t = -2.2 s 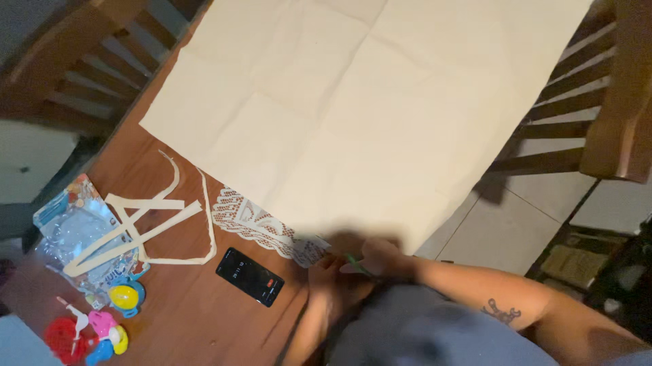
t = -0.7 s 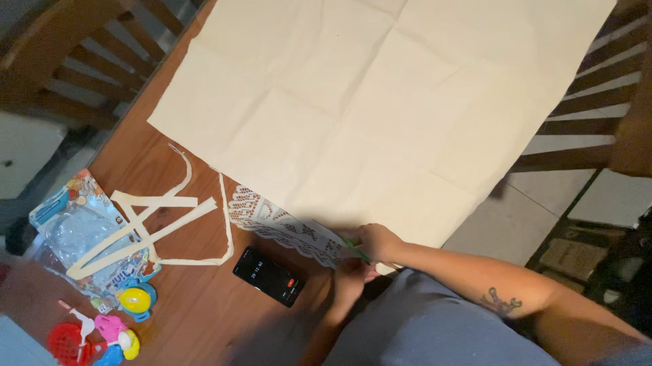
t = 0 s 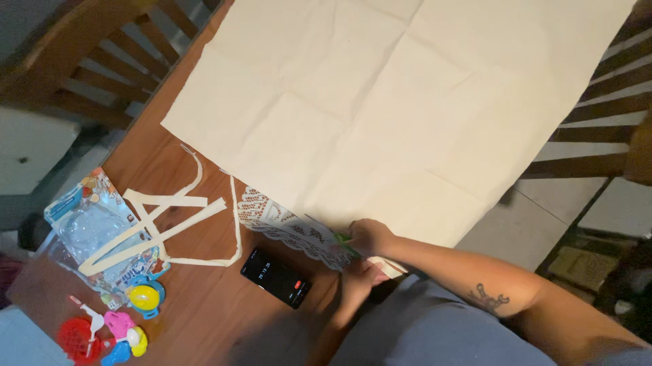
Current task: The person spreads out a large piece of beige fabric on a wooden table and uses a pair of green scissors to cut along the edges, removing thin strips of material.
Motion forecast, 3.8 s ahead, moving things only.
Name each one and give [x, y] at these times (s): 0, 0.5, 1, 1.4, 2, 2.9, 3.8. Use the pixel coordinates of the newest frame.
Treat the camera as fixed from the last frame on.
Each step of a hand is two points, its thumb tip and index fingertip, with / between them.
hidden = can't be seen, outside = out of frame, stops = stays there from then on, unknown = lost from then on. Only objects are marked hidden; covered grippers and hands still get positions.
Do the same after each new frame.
green scissors: [339, 239] [332, 232] [317, 224] [305, 220] [299, 216] [280, 204] [260, 192]
right hand: [328, 251]/[357, 247] [320, 245]/[348, 251] [306, 238]/[337, 245] [292, 235]/[328, 236] [286, 226]/[306, 216] [270, 212]/[282, 207] [244, 200]/[257, 196]

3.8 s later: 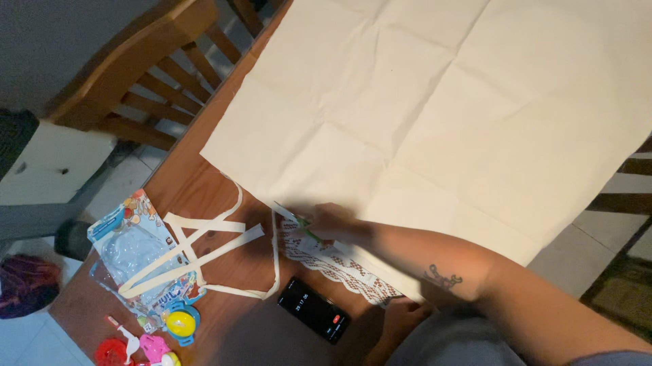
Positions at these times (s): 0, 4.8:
green scissors: [304, 224] [209, 160]
large beige fabric: [433, 126] [427, 106]
right hand: [289, 233]/[299, 226] [196, 170]/[224, 172]

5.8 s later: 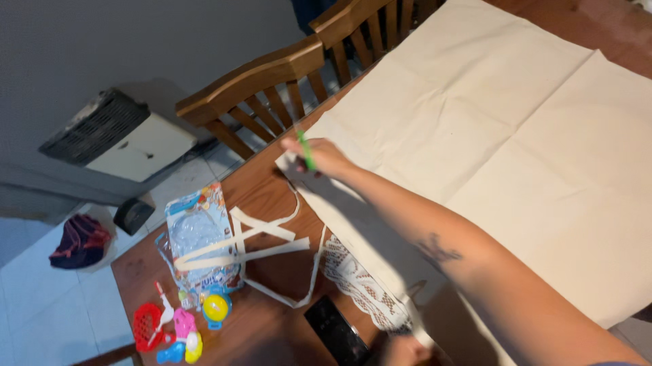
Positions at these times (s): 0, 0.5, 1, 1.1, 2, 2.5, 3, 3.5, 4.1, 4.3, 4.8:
green scissors: [304, 142] [467, 241] [541, 332] [556, 335] outside outside outside outside outside outside outside
large beige fabric: [489, 163] [489, 163] [489, 163] [489, 163] [489, 163] [479, 192] [482, 204] [478, 218] [477, 216] [472, 217] [468, 220]
black smartphone: [335, 331] [335, 331] [329, 325] [322, 328] [292, 344] stops
long beige fabric strip: [357, 259] [281, 232] [294, 234] stops
left hand: [429, 356]/[427, 353] [250, 263]/[237, 256] [349, 332]/[297, 323] [347, 338]/[285, 332] outside outside outside outside outside outside outside
right hand: [285, 141]/[289, 161] [442, 242]/[441, 258] [511, 330]/[514, 342] [531, 336]/[532, 348] outside outside outside outside outside outside outside

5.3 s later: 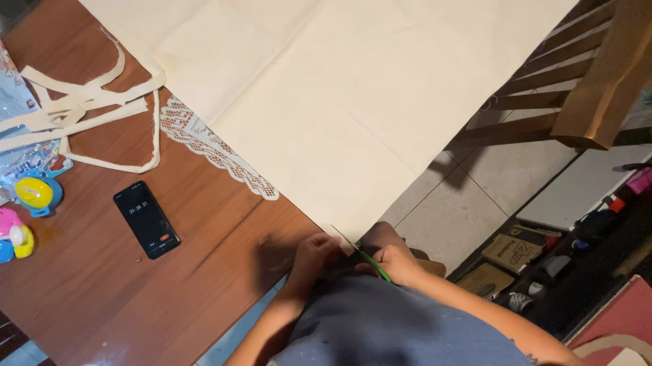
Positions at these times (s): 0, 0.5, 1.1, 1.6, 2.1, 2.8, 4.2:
green scissors: [366, 257] [361, 253] [352, 245] [341, 238] [348, 241] [326, 229] [305, 212]
large beige fabric: [331, 69] [331, 65] [328, 59] [327, 54] [332, 46] [325, 38] [319, 41]
left hand: [341, 238]/[339, 245] [337, 234]/[334, 238] [339, 237]/[334, 243] [338, 240]/[335, 246] [315, 214]/[312, 217] [315, 219]/[315, 220] [316, 227]/[314, 226]
right hand: [349, 261]/[378, 267] [359, 264]/[377, 276] [348, 256]/[364, 264] [338, 248]/[352, 261] [337, 253]/[361, 259] [317, 242]/[341, 251] [307, 226]/[317, 235]

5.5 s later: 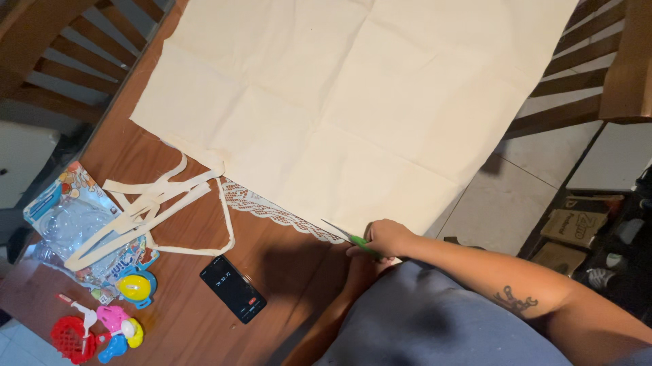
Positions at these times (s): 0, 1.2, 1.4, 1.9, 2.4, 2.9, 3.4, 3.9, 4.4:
green scissors: [354, 239] [347, 234] [347, 234] [335, 229] [325, 225] [315, 219] [306, 217] [293, 212] [289, 209]
left hand: [397, 263]/[386, 261] [325, 226]/[325, 234] [326, 226]/[324, 234] [332, 228]/[331, 237] [335, 237]/[335, 235] [332, 238]/[334, 240] [336, 235]/[342, 243] [337, 233]/[339, 232] [337, 233]/[340, 237]
right hand: [360, 251]/[371, 260] [353, 244]/[362, 254] [351, 242]/[359, 251] [343, 238]/[350, 249] [332, 236]/[340, 243] [319, 232]/[332, 239] [310, 228]/[322, 236] [298, 219]/[309, 225] [290, 215]/[301, 219]

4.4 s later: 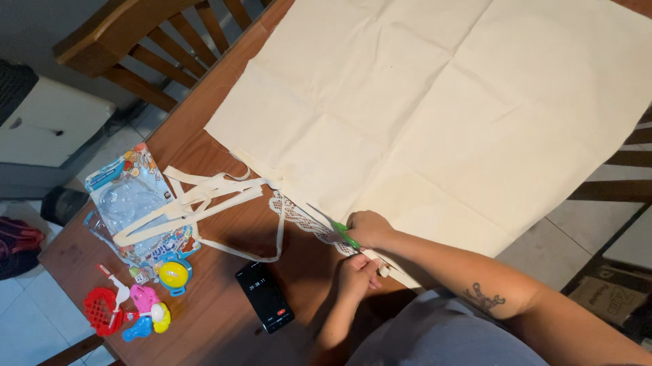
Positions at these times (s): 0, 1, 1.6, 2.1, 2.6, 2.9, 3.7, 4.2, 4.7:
green scissors: [339, 229] [332, 219] [329, 222] [325, 218] [317, 214] [310, 209] [296, 201] [289, 197] [279, 188]
large beige fabric: [430, 117] [427, 97] [425, 99] [424, 100] [423, 101] [421, 102] [420, 100] stops
long beige fabric strip: [242, 185] [236, 186] [227, 190] stops
left hand: [377, 261]/[379, 266] [283, 196]/[278, 184] [306, 210]/[312, 214] [308, 210]/[310, 211] [310, 211]/[310, 214] [313, 215]/[311, 213] [313, 212]/[316, 216] [316, 212]/[318, 212] [314, 211]/[315, 210]
right hand: [340, 235]/[347, 241] [324, 234]/[349, 238] [322, 234]/[343, 241] [329, 232]/[338, 240] [317, 224]/[328, 233] [312, 220]/[322, 230] [301, 211]/[306, 220] [295, 206]/[298, 211] [281, 198]/[286, 203]

